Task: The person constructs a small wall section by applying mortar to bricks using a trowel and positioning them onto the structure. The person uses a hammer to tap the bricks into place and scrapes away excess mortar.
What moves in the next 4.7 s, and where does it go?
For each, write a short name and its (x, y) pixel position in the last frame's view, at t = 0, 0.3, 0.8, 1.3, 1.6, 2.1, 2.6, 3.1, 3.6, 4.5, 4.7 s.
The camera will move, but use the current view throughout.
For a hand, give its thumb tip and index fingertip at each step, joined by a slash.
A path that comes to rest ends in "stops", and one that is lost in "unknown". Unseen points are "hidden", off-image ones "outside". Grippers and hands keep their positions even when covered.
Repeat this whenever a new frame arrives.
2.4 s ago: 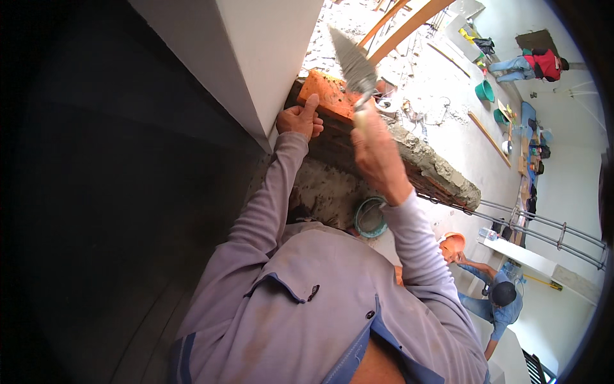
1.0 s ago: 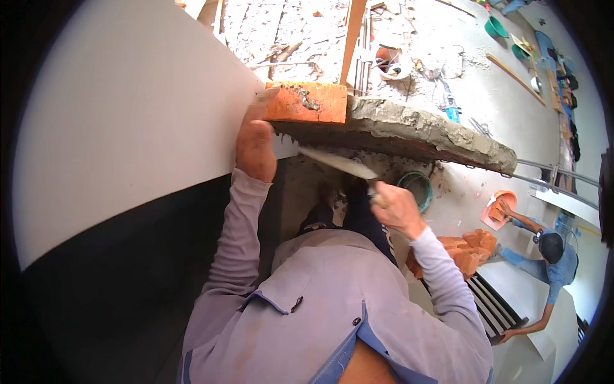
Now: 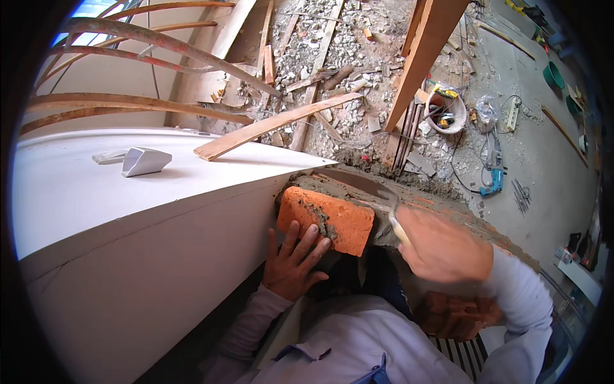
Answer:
steel trowel with wooden handle: (369, 190) (353, 204) (338, 225) (420, 287) (391, 244) (440, 316) (434, 341) (459, 326) (459, 317) (474, 336) (471, 327)
red-orange clay brick: hidden hidden hidden hidden hidden hidden (442, 325) (442, 325) (444, 326) (470, 340) (462, 276)
left hand: (330, 277)/(322, 242) (334, 277)/(325, 241) (320, 253)/(309, 221) (304, 232)/(313, 214) (282, 230)/(302, 217) (304, 252)/(302, 244) (357, 318)/(354, 310) (376, 308)/(372, 302) (381, 303)/(379, 297) (447, 344)/(467, 326) (441, 276)/(471, 241)
right hand: (410, 241)/(409, 223) (396, 261)/(399, 242) (342, 298)/(357, 277) (408, 327)/(421, 318) (404, 273)/(416, 267) (417, 337)/(424, 336) (422, 336)/(421, 338) (444, 328)/(447, 328) (447, 325)/(451, 326) (451, 351)/(446, 343) (448, 340)/(442, 337)

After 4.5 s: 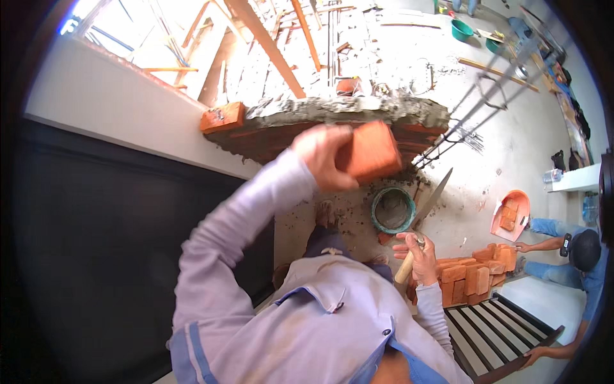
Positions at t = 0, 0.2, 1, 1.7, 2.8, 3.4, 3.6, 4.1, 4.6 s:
steel trowel with wooden handle: (430, 204) (406, 186) (367, 138) (331, 93) (264, 78) (271, 69) (266, 85) (258, 27) (272, 79)
red-orange clay brick: (365, 153) (289, 94) (285, 101) (281, 97) (272, 102) (272, 101) (270, 101) (233, 93) (273, 101)
left hand: (350, 180)/(349, 143) (282, 110)/(288, 78) (279, 116)/(287, 86) (278, 119)/(288, 82) (264, 125)/(261, 95) (264, 126)/(261, 95) (263, 125)/(260, 96) (232, 100)/(220, 73) (266, 119)/(267, 95)
right hand: (409, 234)/(403, 235) (387, 214)/(384, 220) (353, 171)/(355, 179) (320, 149)/(328, 138) (275, 117)/(279, 95) (279, 117)/(283, 93) (275, 128)/(279, 104) (255, 84)/(269, 58) (285, 118)/(287, 102)

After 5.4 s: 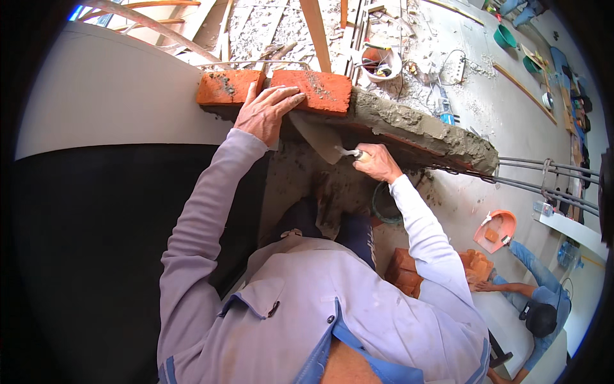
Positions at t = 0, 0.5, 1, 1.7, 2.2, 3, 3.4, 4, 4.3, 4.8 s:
steel trowel with wooden handle: (323, 140) (364, 136) (312, 56) (335, 60) (278, 59) (298, 94) (301, 101) (282, 104) (307, 122) (339, 187)
left hand: (279, 110)/(301, 95) (262, 168)/(273, 148) (239, 141)/(240, 118) (265, 136)/(258, 110) (263, 137)/(258, 111) (245, 130)/(242, 104) (243, 129)/(241, 103) (240, 127)/(242, 102) (233, 132)/(238, 105) (239, 144)/(238, 120)
right hand: (357, 165)/(361, 157) (403, 182)/(406, 169) (339, 126)/(339, 98) (359, 58)/(368, 57) (309, 52)/(314, 48) (322, 131)/(323, 128) (318, 146)/(328, 139) (289, 142)/(299, 141) (314, 173)/(327, 151) (355, 246)/(365, 233)

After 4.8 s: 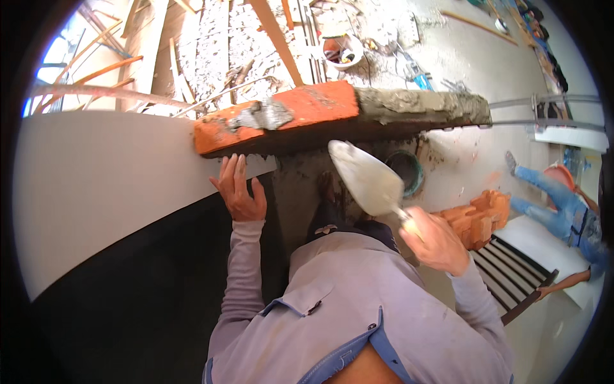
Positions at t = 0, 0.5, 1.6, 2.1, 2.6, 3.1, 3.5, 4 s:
steel trowel with wooden handle: (370, 184) (412, 180) (424, 200) (276, 154) (216, 173) (198, 171) (220, 163) (273, 156)
left hand: (255, 181)/(246, 158) (329, 273)/(318, 255) (296, 243)/(295, 242) (204, 181)/(222, 159) (204, 164)/(220, 145) (205, 163)/(219, 142) (213, 172)/(226, 152) (250, 219)/(257, 211)
right hand: (405, 231)/(409, 216) (417, 197)/(417, 194) (430, 232)/(428, 224) (315, 220)/(309, 195) (246, 190)/(254, 197) (225, 187)/(239, 194) (254, 189)/(265, 186) (288, 182)/(285, 168)

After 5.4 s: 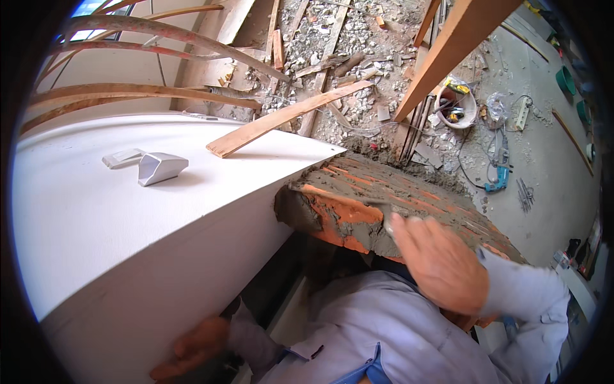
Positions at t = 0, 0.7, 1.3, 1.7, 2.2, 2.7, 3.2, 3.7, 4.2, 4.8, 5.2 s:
steel trowel with wooden handle: (355, 200) (339, 194) (332, 244) (419, 280) (428, 311) (425, 319) (421, 314) (428, 337) (471, 355) (459, 341) (487, 354)
light orange clay brick: hidden hidden hidden hidden hidden (424, 309) (419, 314) (428, 337) (469, 348) (495, 246) (494, 250)
left hand: (170, 349)/(149, 368) (171, 347)/(150, 357) (173, 335)/(156, 334) (172, 326)/(163, 317) (358, 276)/(356, 272) (366, 287)/(364, 276) (372, 291)/(369, 280) (420, 343)/(420, 324) (442, 352)/(474, 328) (472, 251)/(504, 220) (462, 248)/(499, 219)
right hand: (416, 249)/(405, 215) (390, 258)/(383, 224) (360, 305)/(365, 277) (397, 316)/(415, 306) (403, 324)/(408, 323) (412, 313)/(410, 317) (412, 309)/(413, 314) (411, 347)/(414, 335) (447, 359)/(447, 351) (432, 347)/(429, 338) (434, 366)/(440, 357)

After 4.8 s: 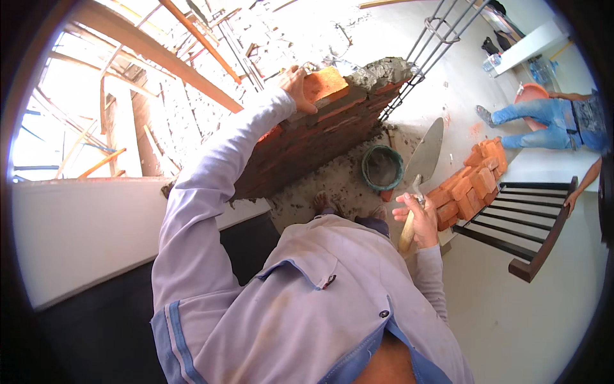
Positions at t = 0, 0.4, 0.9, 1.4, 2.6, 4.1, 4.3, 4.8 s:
steel trowel with wooden handle: (423, 161) (415, 110) (311, 60) (290, 72) (314, 53) (377, 114) (327, 108) (312, 42)
left hand: (312, 111)/(302, 76) (303, 118)/(291, 78) (298, 124)/(283, 95) (299, 129)/(281, 100) (304, 124)/(287, 94) (287, 102)/(292, 89) (291, 104)/(294, 97) (307, 124)/(306, 102)
right hand: (407, 193)/(402, 197) (394, 184)/(395, 176) (325, 123)/(329, 93) (309, 134)/(315, 109) (334, 112)/(336, 87) (417, 115)/(408, 108) (367, 102)/(363, 99) (377, 55)/(353, 38)

